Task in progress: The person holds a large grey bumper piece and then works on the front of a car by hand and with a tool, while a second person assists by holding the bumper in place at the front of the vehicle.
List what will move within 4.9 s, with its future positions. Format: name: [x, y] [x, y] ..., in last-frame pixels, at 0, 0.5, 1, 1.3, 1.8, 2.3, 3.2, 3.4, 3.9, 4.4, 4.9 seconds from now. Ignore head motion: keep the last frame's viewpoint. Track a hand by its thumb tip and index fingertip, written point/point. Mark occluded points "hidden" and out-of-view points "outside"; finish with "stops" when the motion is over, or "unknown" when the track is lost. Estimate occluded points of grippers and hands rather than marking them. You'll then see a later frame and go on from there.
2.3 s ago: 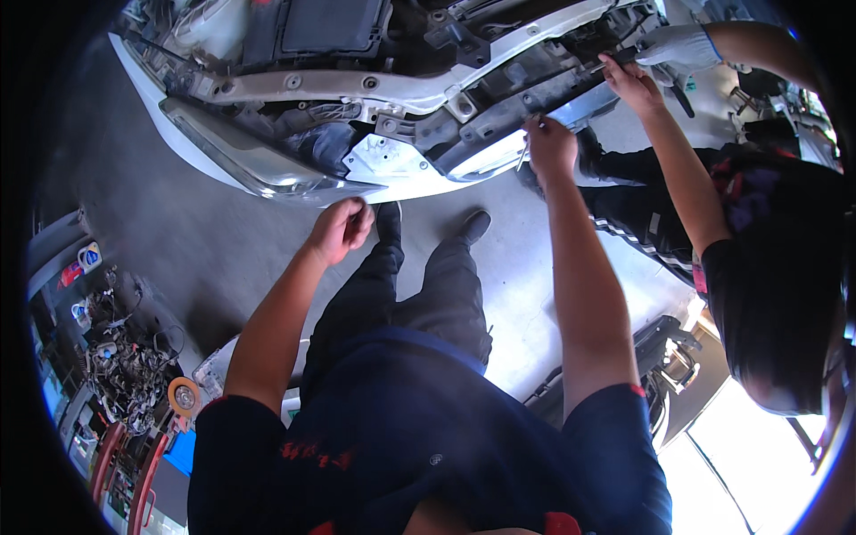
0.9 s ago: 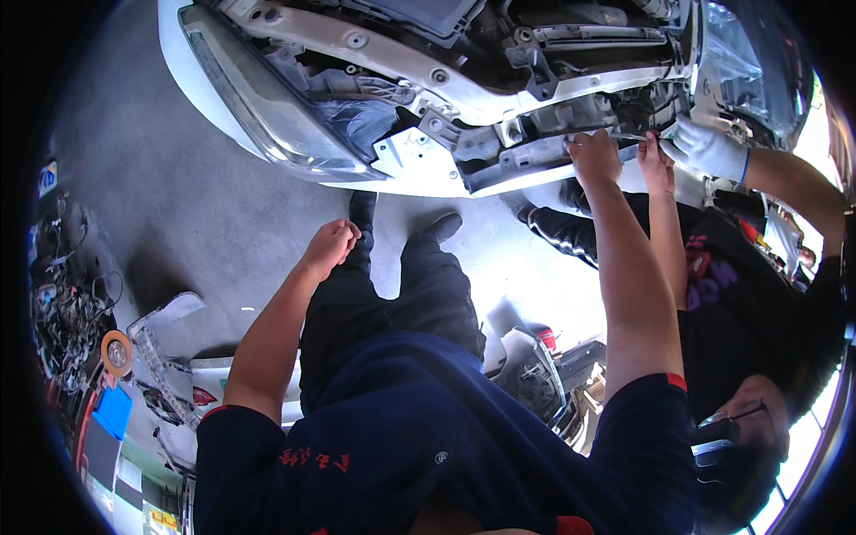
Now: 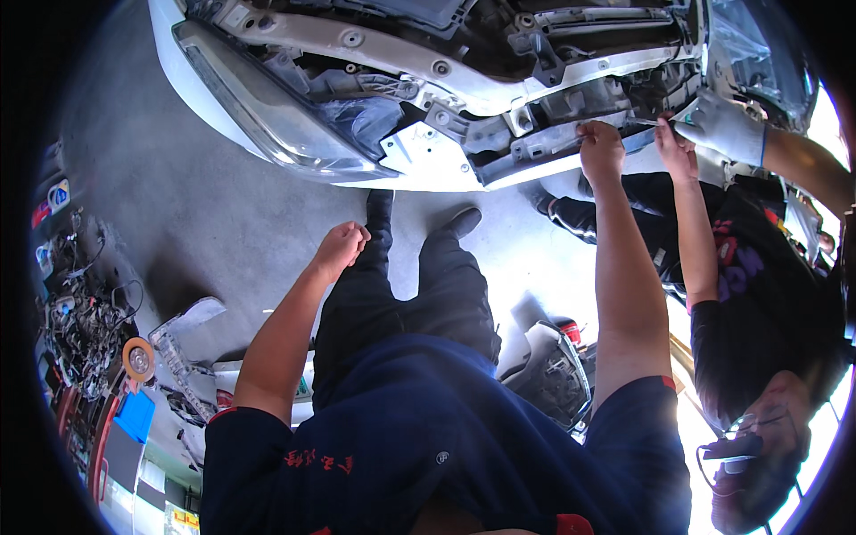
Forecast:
left hand: [358, 236]/[366, 240] [357, 237]/[366, 242] [357, 237]/[365, 243] [362, 237]/[370, 241] [356, 241]/[364, 245] [355, 238]/[364, 244] [354, 239]/[363, 248] [372, 200]/[379, 205] [408, 134]/[398, 138] stops
right hand: [590, 133]/[583, 124] [591, 132]/[588, 120] [590, 125]/[588, 129] [589, 130]/[594, 140] [582, 126]/[587, 128] [583, 131]/[582, 144] [583, 130]/[588, 130] stops

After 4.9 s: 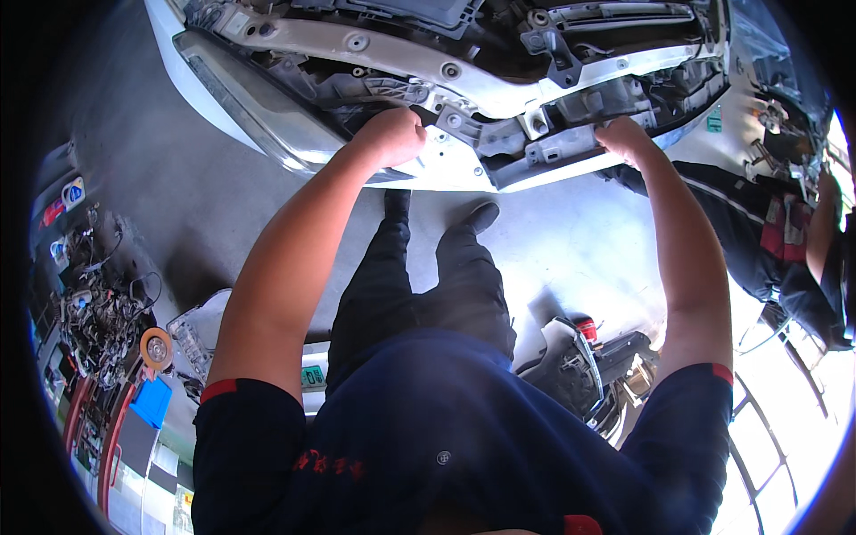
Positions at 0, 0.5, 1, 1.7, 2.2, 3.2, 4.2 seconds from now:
small metal socket wrench: [599, 138] [599, 137] [596, 132] [600, 142] [597, 132] [595, 129] [682, 270]
left hand: [420, 130]/[412, 140] [417, 129]/[412, 139] [417, 129]/[412, 139] [414, 130]/[410, 139] [416, 130]/[410, 137] [413, 130]/[404, 139] [673, 231]/[675, 248]
right hand: [603, 134]/[606, 138] [597, 132]/[606, 139] [599, 129]/[606, 129] [599, 128]/[602, 141] [598, 133]/[603, 135] [601, 133]/[600, 127] [678, 270]/[682, 261]

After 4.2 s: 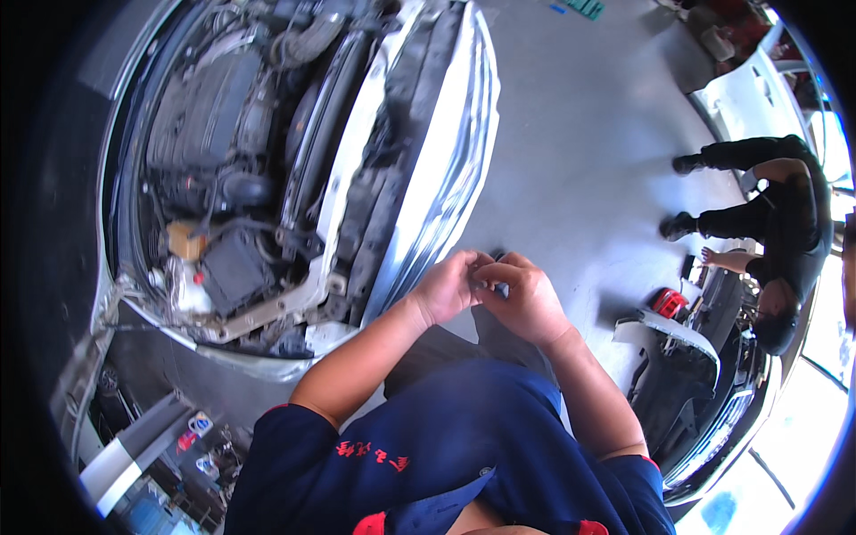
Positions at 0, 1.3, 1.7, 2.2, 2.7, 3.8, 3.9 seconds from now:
small metal socket wrench: [498, 286] [675, 60] hidden hidden hidden hidden hidden
handful of small bolts and clips: [476, 278] hidden hidden hidden hidden [619, 20] [633, 32]
left hand: [475, 252]/[494, 263] outside/[511, 2] [486, 17]/[482, 22] [456, 31]/[446, 35] [467, 11]/[465, 11] [622, 20]/[626, 23] [635, 31]/[638, 35]
right hand: [490, 292]/[484, 282] [653, 45]/[652, 49] [646, 17]/[643, 21] outside outside [679, 129]/[675, 130] [677, 143]/[672, 143]

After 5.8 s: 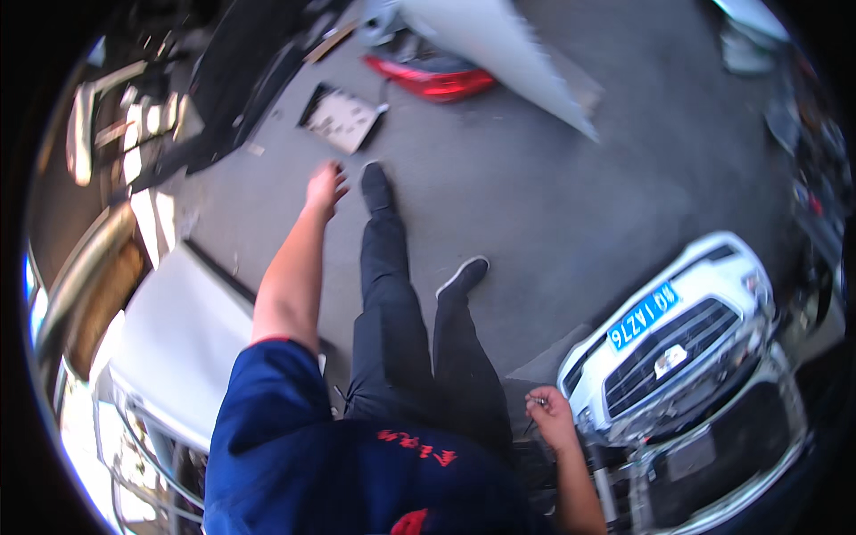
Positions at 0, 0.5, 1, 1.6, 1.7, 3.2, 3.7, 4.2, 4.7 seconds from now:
small metal socket wrench: [536, 408] [567, 418] [431, 430] [497, 475] [504, 480] [343, 483] [384, 425] hidden hidden
left hand: [331, 163]/[339, 164] [445, 232]/[439, 231] [657, 242]/[660, 246] [594, 406]/[589, 399] [592, 409]/[588, 402] [354, 486]/[355, 481] [385, 426]/[383, 425] [431, 389]/[431, 386] [462, 408]/[458, 403]
right hand: [528, 403]/[531, 395] [583, 407]/[580, 402] [440, 426]/[441, 424] [496, 478]/[503, 471] [500, 483]/[508, 478] [338, 482]/[339, 483] [340, 446]/[339, 438] [361, 457]/[359, 451] [366, 442]/[365, 437]

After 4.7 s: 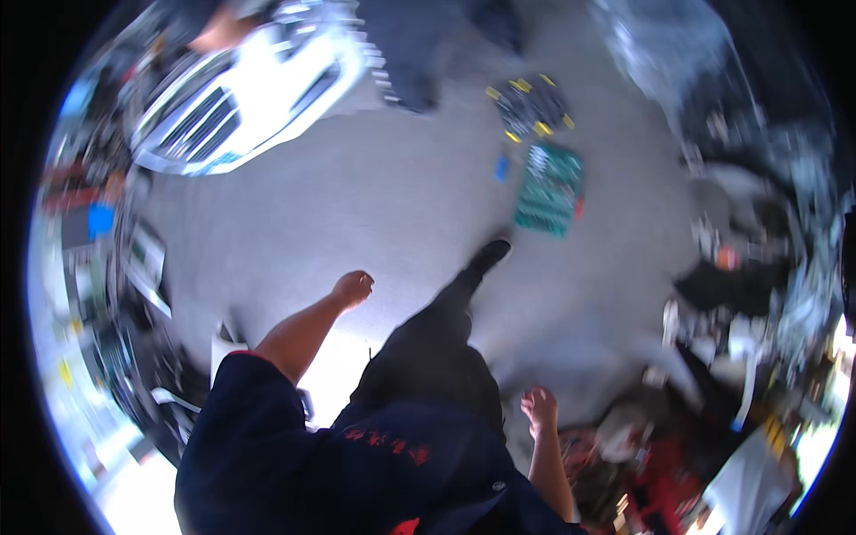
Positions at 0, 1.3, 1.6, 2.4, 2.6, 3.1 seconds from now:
left hand: [370, 280]/[372, 284] [222, 341]/[229, 341] [201, 314]/[206, 313] [124, 232]/[128, 234] [118, 213]/[121, 214] [129, 154]/[132, 156]
right hand: [533, 389]/[531, 386] [166, 195]/[168, 196] [152, 156]/[154, 156] [153, 127]/[156, 125] [148, 131]/[153, 129] [147, 133]/[152, 128]

